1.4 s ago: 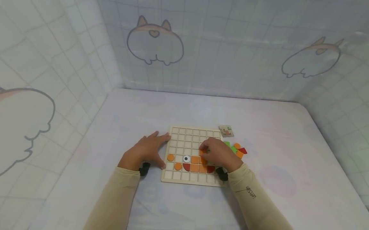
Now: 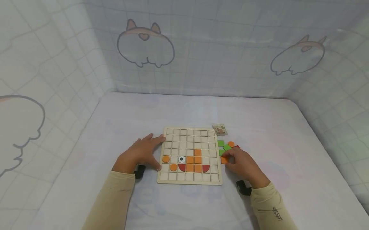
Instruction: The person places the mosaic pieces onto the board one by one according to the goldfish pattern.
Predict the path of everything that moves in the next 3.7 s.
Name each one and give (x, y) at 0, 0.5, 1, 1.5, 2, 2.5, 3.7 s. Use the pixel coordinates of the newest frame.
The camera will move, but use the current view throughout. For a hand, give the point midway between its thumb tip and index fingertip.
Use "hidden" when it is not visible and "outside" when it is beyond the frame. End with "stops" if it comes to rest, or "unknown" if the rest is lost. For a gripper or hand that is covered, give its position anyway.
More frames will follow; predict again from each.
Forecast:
orange square tile: (224, 160) (214, 154) (190, 151) stops
orange square tile: (233, 152) (233, 152) (233, 152) (233, 152) (233, 152) hidden (225, 152)
right hand: (219, 162) (207, 157) (184, 154) (183, 154) (182, 152) (217, 154) (221, 155)

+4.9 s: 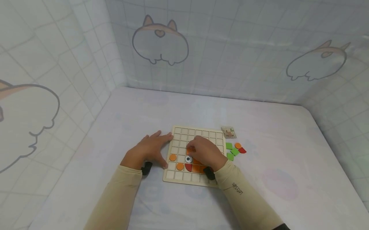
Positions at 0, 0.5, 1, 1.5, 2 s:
right hand: (182, 153) (209, 148) (239, 150) (239, 152) (240, 153)

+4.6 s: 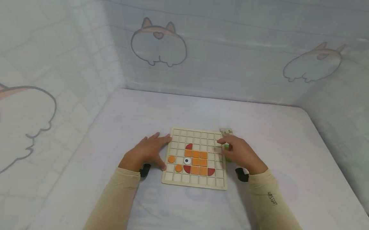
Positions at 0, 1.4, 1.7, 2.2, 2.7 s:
green square tile: hidden (216, 153) (196, 150) (194, 146) (210, 148)
right hand: (215, 148) (209, 154) (189, 153) (187, 149) (203, 149)

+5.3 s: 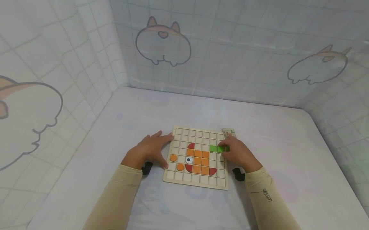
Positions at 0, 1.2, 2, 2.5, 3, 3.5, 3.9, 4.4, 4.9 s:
green square tile: (228, 149) (229, 148) (220, 145) (213, 142) stops
right hand: (216, 152) (226, 148) (216, 146) (209, 143) (209, 142) (213, 141) (234, 146) (234, 151) (229, 147)

